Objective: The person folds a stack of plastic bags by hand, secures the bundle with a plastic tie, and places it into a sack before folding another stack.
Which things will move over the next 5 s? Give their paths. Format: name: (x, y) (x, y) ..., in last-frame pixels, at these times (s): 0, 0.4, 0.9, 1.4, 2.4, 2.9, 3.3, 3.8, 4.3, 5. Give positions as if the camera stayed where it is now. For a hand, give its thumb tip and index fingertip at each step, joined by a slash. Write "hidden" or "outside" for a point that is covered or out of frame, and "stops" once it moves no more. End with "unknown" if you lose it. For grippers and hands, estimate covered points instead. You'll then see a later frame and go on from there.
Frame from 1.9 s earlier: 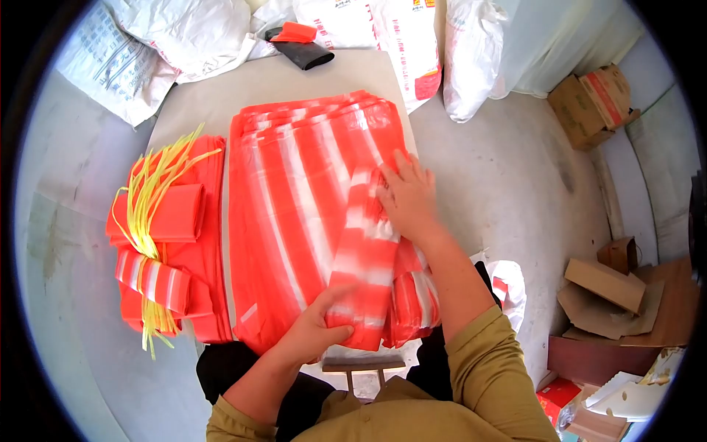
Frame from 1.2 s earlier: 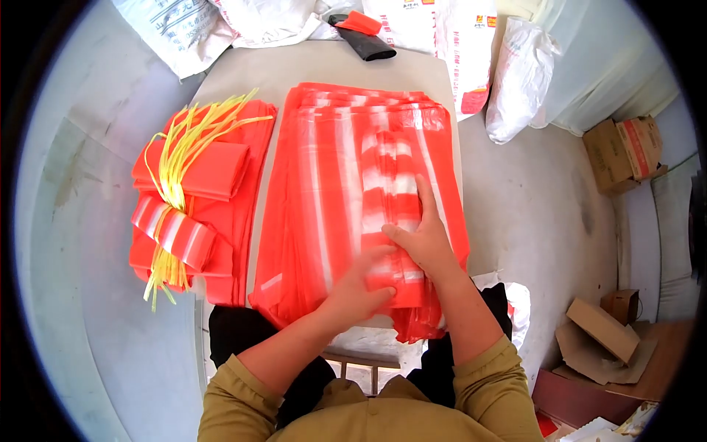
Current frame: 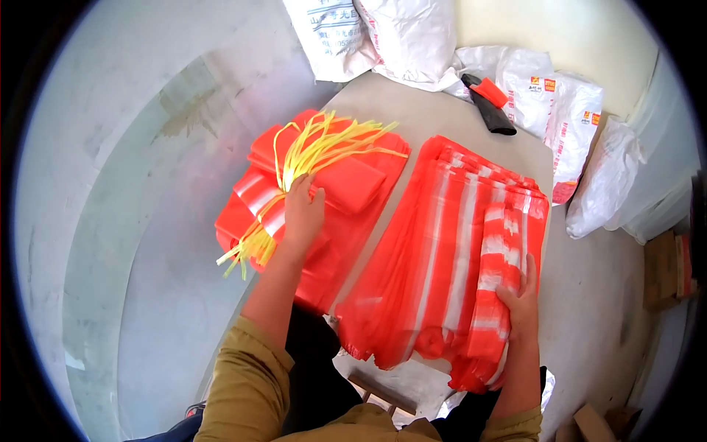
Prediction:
folded bundle of red-and-white striped plastic bags: (497, 282) (505, 276) (539, 283) (558, 293) (498, 290) (495, 291) (504, 302) stops
yellow plastic tie: hidden (334, 172) (420, 191) (488, 291) (514, 298) (512, 297) (494, 295) (483, 297) (488, 287) (483, 284)
left hand: (321, 191)/(312, 170) (319, 177)/(319, 169) (414, 197)/(411, 197) (484, 297)/(482, 288) (434, 292)/(429, 289) (428, 277)/(434, 273) (455, 288)/(460, 281) (471, 291)/(477, 288) (476, 290)/(481, 277) (480, 287)/(482, 282)
right hand: (498, 282)/(526, 253) (504, 283)/(529, 254) (537, 283)/(560, 256) (531, 309)/(560, 262) (472, 308)/(497, 260) (466, 306)/(486, 262) (497, 300)/(498, 285) (505, 289)/(493, 289) (489, 297)/(485, 288) (487, 296)/(487, 293)

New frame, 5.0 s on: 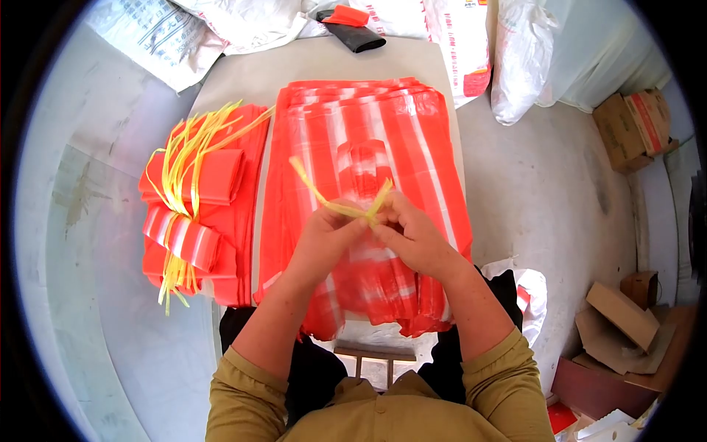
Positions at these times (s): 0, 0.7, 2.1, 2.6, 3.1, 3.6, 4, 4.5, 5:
yellow plastic tie: (368, 215) (373, 225) (374, 221) (363, 221) (377, 213) (369, 216) (371, 224) (372, 225) (371, 231)
left hand: (366, 221)/(368, 213) (369, 221)/(369, 223) (331, 206)/(339, 210) (348, 214)/(349, 212) (363, 230)/(368, 214) (367, 227)/(365, 223) (364, 233)/(360, 229) (364, 229)/(365, 228) (339, 217)/(331, 205)
right hand: (377, 228)/(376, 224) (389, 234)/(378, 229) (404, 212)/(413, 219) (371, 227)/(375, 230) (371, 226)/(370, 222) (377, 227)/(367, 213) (379, 226)/(367, 215) (378, 234)/(369, 230) (401, 233)/(389, 222)

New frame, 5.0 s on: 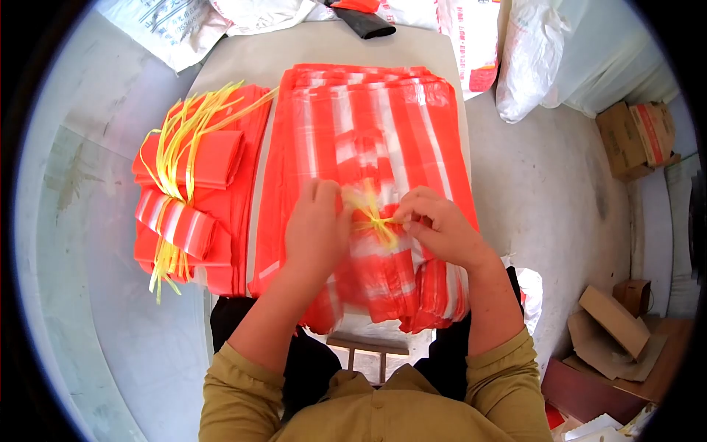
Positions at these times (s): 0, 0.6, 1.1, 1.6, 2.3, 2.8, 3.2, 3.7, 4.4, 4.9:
folded bundle of red-and-white striped plastic bags: (376, 229) (343, 224) (401, 215) (411, 212) (423, 224) (430, 225) (429, 228) (426, 226) (432, 226) (459, 253)
yellow plastic tie: (377, 222) (353, 220) (396, 217) (402, 207) (416, 220) (418, 222) (403, 219) (423, 225) (429, 220) (450, 231)
left hand: (343, 206)/(335, 194) (338, 224)/(360, 215) (388, 253)/(378, 220) (397, 261)/(395, 233) (402, 274)/(399, 237) (406, 278)/(403, 242) (404, 282)/(401, 240) (403, 281)/(402, 242) (407, 279)/(408, 242) (435, 317)/(422, 268)
right hand: (407, 226)/(396, 214) (409, 216)/(399, 172) (417, 193)/(441, 155) (428, 210)/(440, 172) (440, 188)/(457, 162) (436, 203)/(437, 170) (400, 223)/(395, 185) (409, 187)/(407, 154) (468, 179)/(483, 155) (454, 257)/(473, 215)

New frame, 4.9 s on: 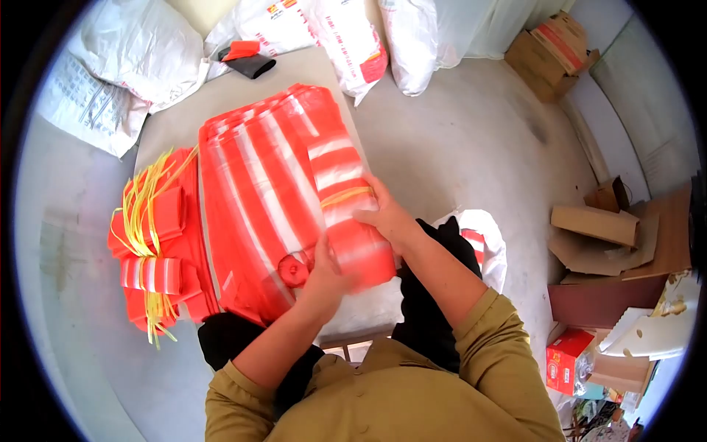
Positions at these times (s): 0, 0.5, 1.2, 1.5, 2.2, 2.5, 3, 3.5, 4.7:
folded bundle of red-and-white striped plastic bags: (348, 206) (533, 231) (470, 271) (463, 268) (454, 269) (445, 270) (450, 269) (460, 265) (460, 265)
yellow plastic tie: (346, 196) (529, 226) (465, 274) (458, 271) (450, 272) (441, 274) (445, 274) (455, 271) (455, 271)
left hand: (358, 267)/(335, 234) (441, 334)/(445, 314) (428, 316)/(430, 317) (429, 317)/(432, 318) (428, 318)/(431, 318) (428, 317)/(433, 318) (428, 318)/(433, 318) (430, 319)/(431, 321) (428, 322)/(433, 324)
right hand: (353, 213)/(363, 177) (530, 243)/(548, 219) (468, 286)/(481, 265) (457, 280)/(466, 264) (450, 281)/(449, 278) (437, 293)/(440, 290) (444, 288)/(434, 297) (465, 257)/(474, 247) (460, 257)/(463, 245)

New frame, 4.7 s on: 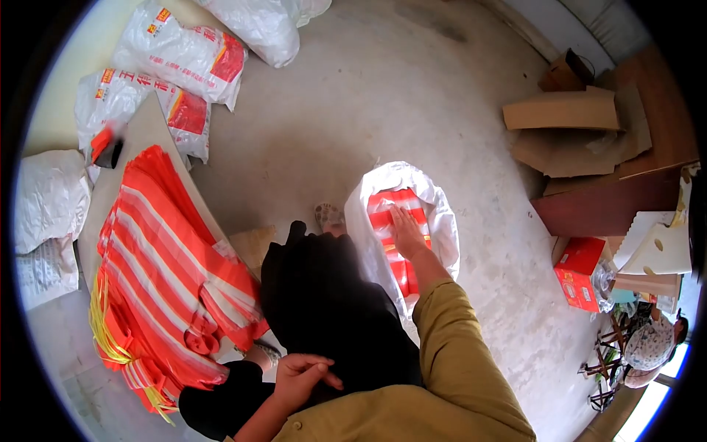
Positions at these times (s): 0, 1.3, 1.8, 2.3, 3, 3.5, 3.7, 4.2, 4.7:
left hand: (322, 365)/(332, 363) (323, 363)/(333, 361) (325, 365)/(335, 363) (326, 366)/(336, 364) (326, 367)/(336, 365) (326, 363)/(336, 361) (327, 363)/(337, 360) (325, 361)/(337, 356) (254, 362)/(256, 348)
right hand: (391, 226)/(392, 209) (402, 247)/(408, 227) (373, 226)/(366, 208) (376, 228)/(366, 210) (388, 265)/(384, 248) (388, 285)/(387, 273) (385, 280)/(386, 279) (412, 283)/(412, 285) (366, 208)/(370, 207)

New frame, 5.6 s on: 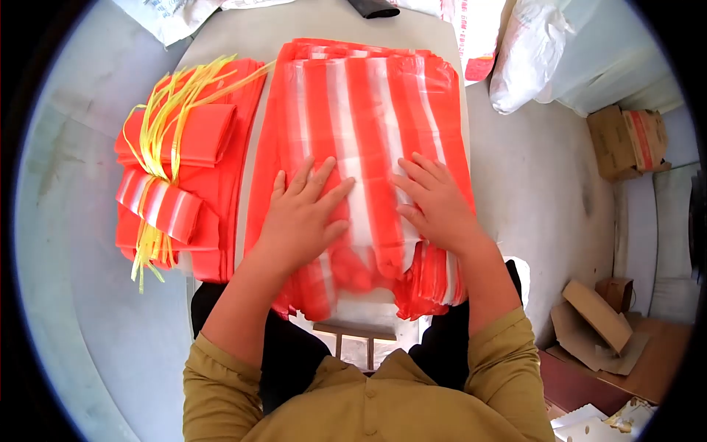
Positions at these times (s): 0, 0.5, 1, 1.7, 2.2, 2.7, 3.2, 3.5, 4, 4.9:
flat stack of red-and-white striped plastic bags: (362, 160) (366, 163) (374, 166) (367, 170) (368, 165) (369, 164) (369, 167) (370, 160) (374, 157) (378, 151)
left hand: (340, 221)/(349, 181) (340, 218)/(343, 177) (379, 236)/(380, 219) (251, 199)/(277, 187) (252, 194)/(279, 181) (311, 249)/(290, 197) (333, 245)/(321, 204) (342, 214)/(336, 191) (374, 220)/(378, 193) (383, 241)/(382, 223)
right hand: (404, 208)/(395, 179) (420, 245)/(406, 235) (406, 228)/(397, 220) (402, 220)/(393, 212) (410, 212)/(401, 203) (403, 233)/(395, 226) (405, 258)/(389, 254) (406, 261)/(390, 258) (410, 262)/(403, 257) (393, 235)/(390, 223)

